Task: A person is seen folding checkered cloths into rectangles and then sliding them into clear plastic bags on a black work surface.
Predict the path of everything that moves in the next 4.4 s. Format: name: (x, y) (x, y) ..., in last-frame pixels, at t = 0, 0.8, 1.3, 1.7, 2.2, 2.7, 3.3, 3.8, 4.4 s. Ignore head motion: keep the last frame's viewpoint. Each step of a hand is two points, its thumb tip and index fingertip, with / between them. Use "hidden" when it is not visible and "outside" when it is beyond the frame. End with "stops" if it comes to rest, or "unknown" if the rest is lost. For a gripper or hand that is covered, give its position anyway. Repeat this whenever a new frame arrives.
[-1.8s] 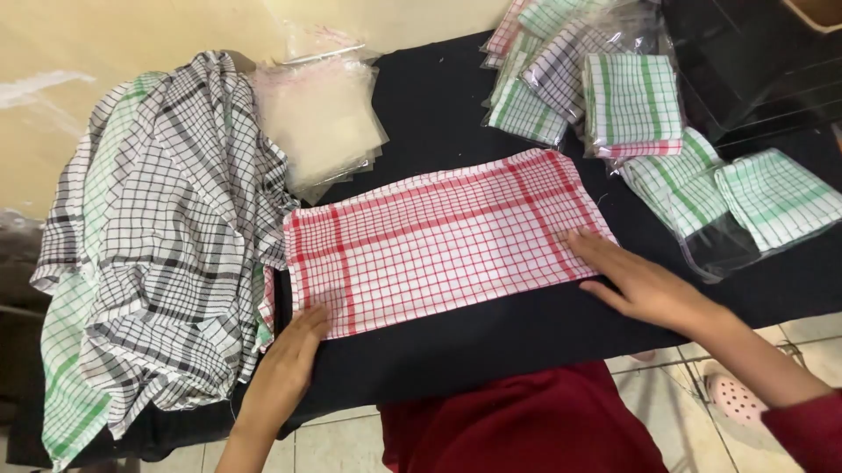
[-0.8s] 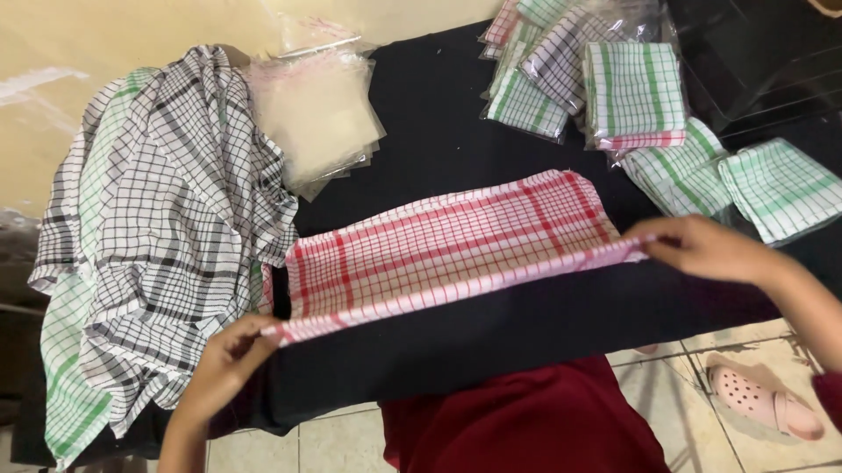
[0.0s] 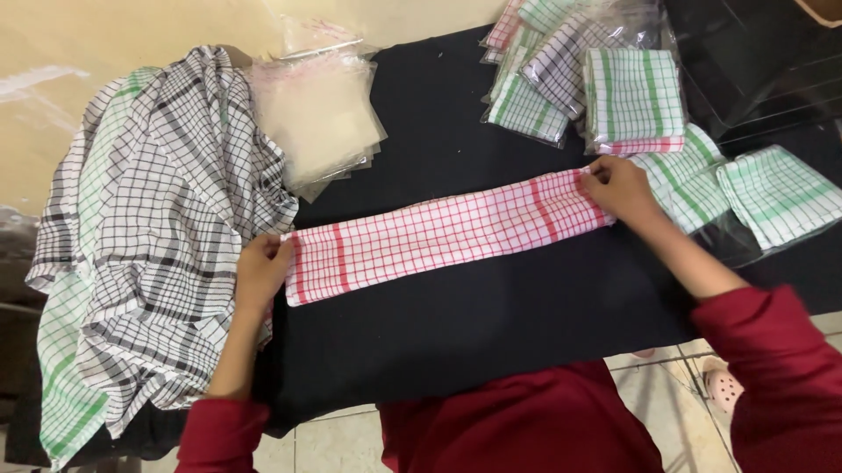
red and white checkered cloth: (447, 233) (443, 232) (448, 231) (446, 233) (445, 234) (445, 233) (472, 221) stops
left hand: (296, 243)/(290, 242) (318, 231)/(308, 209) (445, 226)/(435, 193) (352, 247)/(328, 215) (314, 248)/(290, 222) (310, 303)/(285, 315) (352, 264)/(341, 250) (371, 281)/(364, 237) (361, 289)/(364, 245)
right hand: (581, 177)/(585, 171) (549, 190)/(559, 155) (452, 229)/(450, 194) (526, 204)/(539, 169) (537, 195)/(545, 167) (517, 218)/(491, 190) (424, 218)/(410, 215) (381, 238)/(386, 193) (355, 288)/(348, 248)

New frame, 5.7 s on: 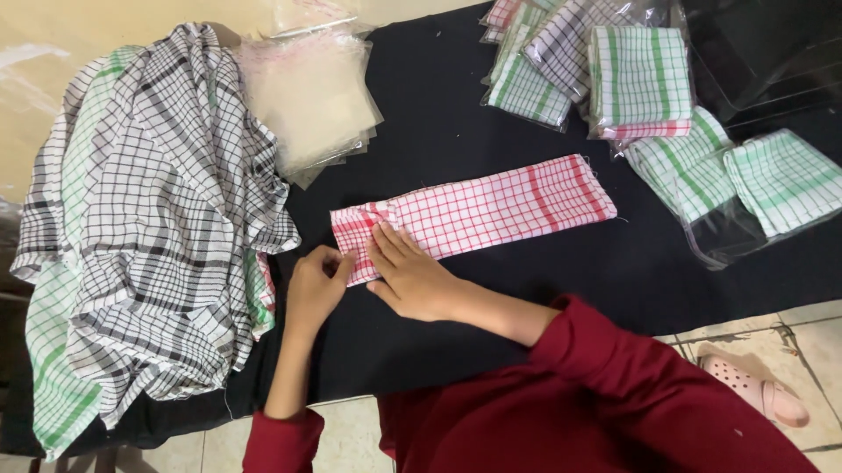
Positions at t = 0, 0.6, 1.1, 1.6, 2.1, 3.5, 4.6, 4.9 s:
red and white checkered cloth: (474, 214) (505, 205) (509, 202) (511, 202) (511, 203) (477, 217) (500, 195) (510, 194)
left hand: (360, 256)/(349, 265) (434, 209)/(424, 212) (446, 247)/(438, 216) (435, 251)/(451, 213) (447, 266)/(453, 216) (396, 241)/(380, 213) (492, 241)/(501, 206) (505, 241)/(518, 208)
right hand: (371, 287)/(367, 244) (429, 165)/(411, 200) (433, 209)/(424, 195) (457, 210)/(453, 191) (454, 220)/(449, 184) (447, 230)/(429, 222) (499, 181)/(494, 183) (522, 178)/(522, 167)

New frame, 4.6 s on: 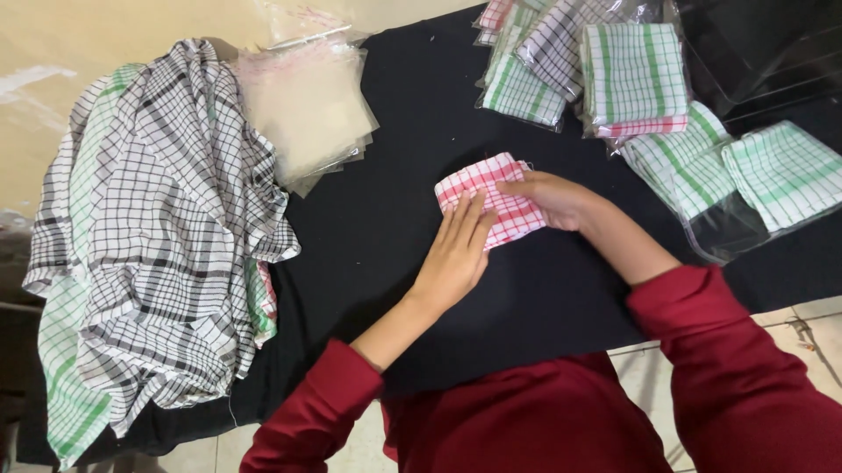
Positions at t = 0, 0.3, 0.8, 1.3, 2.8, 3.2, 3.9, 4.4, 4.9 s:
clear plastic bag: hidden hidden hidden hidden hidden hidden hidden (310, 116) (487, 178)
left hand: (486, 246)/(494, 211) (500, 246)/(512, 213) (502, 231)/(512, 203) (500, 228)/(493, 190) (497, 230)/(476, 183) (498, 238)/(471, 182) (326, 182)/(319, 164) (332, 178)/(327, 175) (507, 239)/(506, 237)
right hand: (492, 186)/(488, 188) (515, 182)/(515, 171) (525, 173)/(525, 141) (491, 214)/(481, 176) (490, 210)/(487, 169) (494, 209)/(505, 157) (511, 173)/(512, 145) (509, 175)/(503, 152) (526, 157)/(537, 138)

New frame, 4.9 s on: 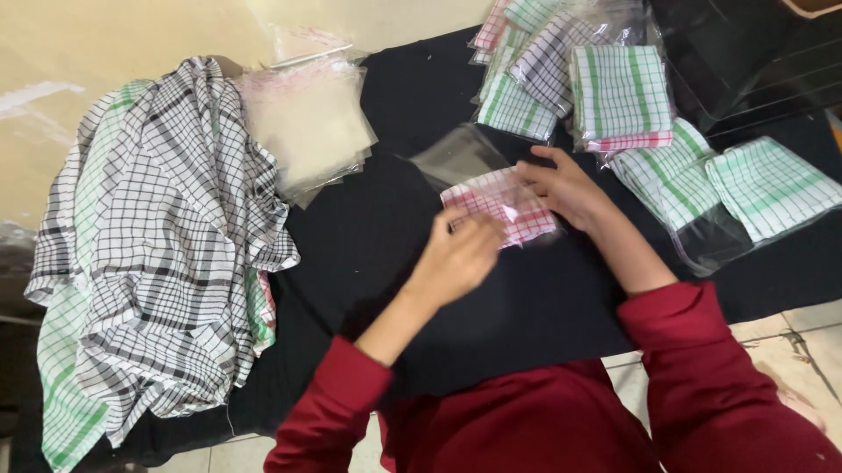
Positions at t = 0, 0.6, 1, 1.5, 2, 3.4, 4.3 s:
red and white checkered cloth: (497, 208) (497, 208) (497, 208) (497, 208) (497, 208) (499, 203) (525, 145)
clear plastic bag: (482, 187) (484, 205) (476, 219) (484, 218) (477, 214) (495, 261) (502, 258)
left hand: (501, 246)/(500, 244) (450, 201)/(417, 172) (446, 200)/(448, 195) (450, 201)/(416, 177) (466, 214)/(454, 181) (473, 222)/(480, 223) (475, 233)/(492, 221)
right hand: (519, 167)/(530, 149) (515, 176)/(513, 173) (505, 191)/(496, 182) (508, 193)/(502, 189) (520, 206)/(467, 205) (508, 196)/(515, 162) (539, 134)/(523, 76)

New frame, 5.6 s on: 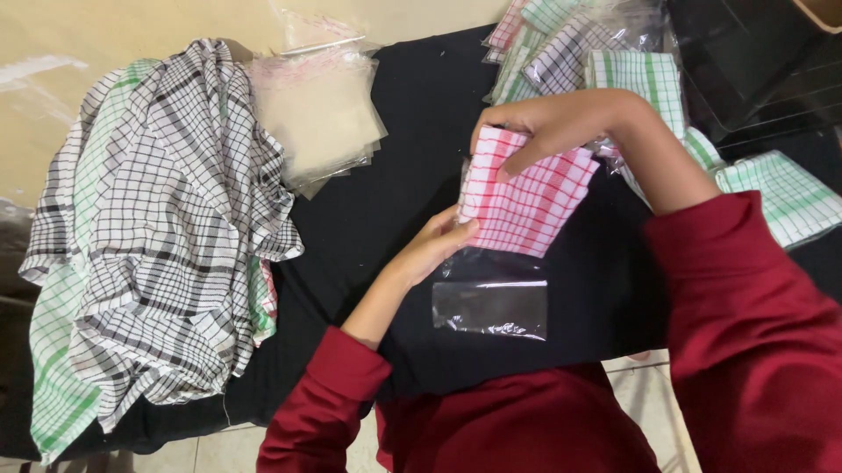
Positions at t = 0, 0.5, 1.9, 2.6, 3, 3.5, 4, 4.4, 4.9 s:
red and white checkered cloth: (522, 192) (484, 206) (457, 234) (460, 239) (461, 238) (459, 238) (595, 155) (670, 168) (668, 178)
clear plastic bag: (497, 252) (483, 238) (454, 214) (455, 216) (456, 216) (454, 218) (613, 151) (684, 165) (681, 174)
left hand: (477, 224)/(492, 206) (449, 198)/(469, 187) (394, 166)/(362, 142) (448, 231)/(431, 197) (440, 217)/(434, 196) (415, 214)/(400, 193) (431, 212)/(421, 185) stops
right hand: (503, 175)/(482, 161) (458, 175)/(446, 145) (441, 131)/(431, 117) (456, 232)/(458, 192) (459, 223)/(461, 189) (480, 210)/(493, 202) (623, 129)/(669, 69) (684, 139)/(717, 88) (642, 151)/(660, 110)

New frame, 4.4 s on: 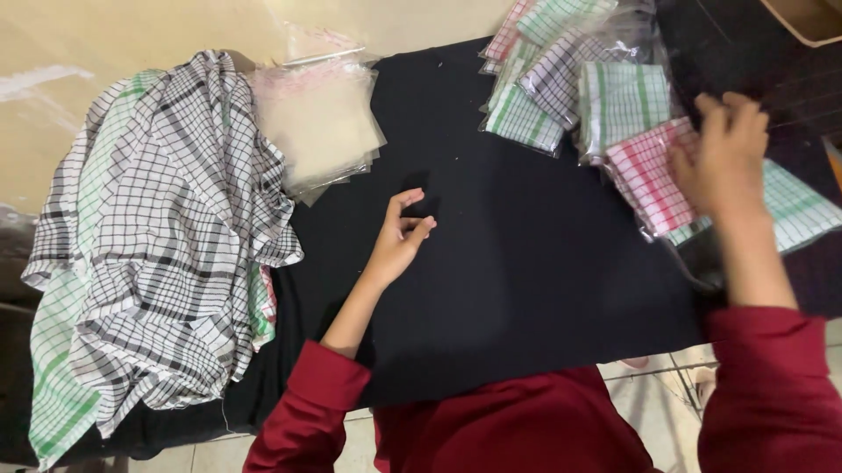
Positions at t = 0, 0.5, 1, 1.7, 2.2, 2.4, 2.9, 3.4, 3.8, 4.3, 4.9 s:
black and white checkered cloth: (168, 235) (168, 235) (168, 235) (263, 216) (355, 265) (358, 261) (438, 235) (458, 274) (456, 272) (442, 246) (438, 239)
left hand: (431, 221)/(421, 193) (430, 220)/(422, 193) (343, 195)/(326, 182) (375, 203)/(367, 179) (500, 260)/(504, 254) (477, 239)/(470, 232) (395, 296)/(406, 275) (341, 280)/(336, 275) (375, 227)/(382, 208) (313, 168)/(306, 183) (310, 185)/(310, 184)
right hand: (675, 148)/(706, 99) (635, 159)/(652, 120) (632, 166)/(646, 128) (524, 190)/(512, 155) (471, 270)/(449, 246) (492, 248)/(455, 210) (628, 199)/(612, 211) (553, 213)/(561, 209) (508, 196)/(505, 189) (530, 106)/(534, 114) (526, 80)/(532, 84)

